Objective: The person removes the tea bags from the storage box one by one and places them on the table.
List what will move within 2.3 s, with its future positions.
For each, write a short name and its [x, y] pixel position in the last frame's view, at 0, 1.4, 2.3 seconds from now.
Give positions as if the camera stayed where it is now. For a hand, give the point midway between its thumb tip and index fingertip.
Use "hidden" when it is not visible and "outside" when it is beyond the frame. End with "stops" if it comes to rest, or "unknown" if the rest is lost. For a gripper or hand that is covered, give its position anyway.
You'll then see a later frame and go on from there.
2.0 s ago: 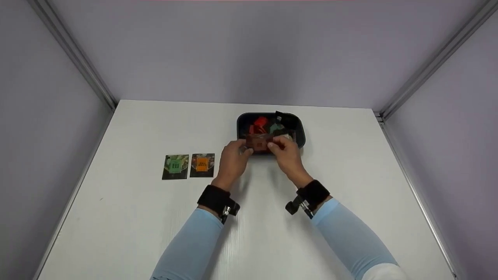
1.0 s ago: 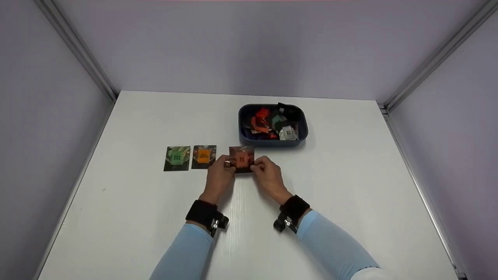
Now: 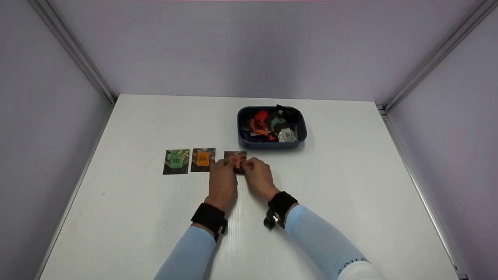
reddish-brown tea bag with salmon label: [235, 162] [228, 159] [219, 157]
left hand: [232, 167] [234, 168] [249, 136]
right hand: [243, 167] [245, 167] [268, 138]

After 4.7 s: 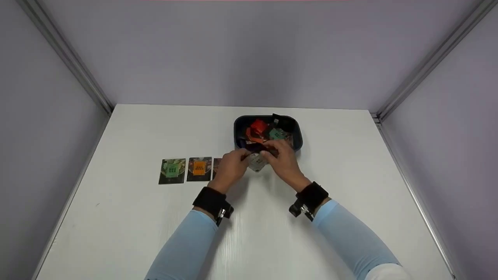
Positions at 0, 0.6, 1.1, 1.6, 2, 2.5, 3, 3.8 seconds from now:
white patterned tea bag: [257, 161] [250, 166] [252, 177] [252, 172] stops
left hand: [250, 157] [242, 165] [242, 176] [245, 181] [252, 184] [252, 184] [252, 182] [250, 146]
right hand: [261, 148] [259, 173] [260, 180] [259, 176] [255, 173] [254, 174] [255, 172] [273, 143]

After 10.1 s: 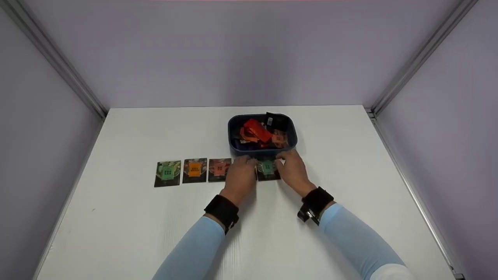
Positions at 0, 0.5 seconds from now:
left hand: [252, 165] [249, 143]
right hand: [274, 160] [272, 139]

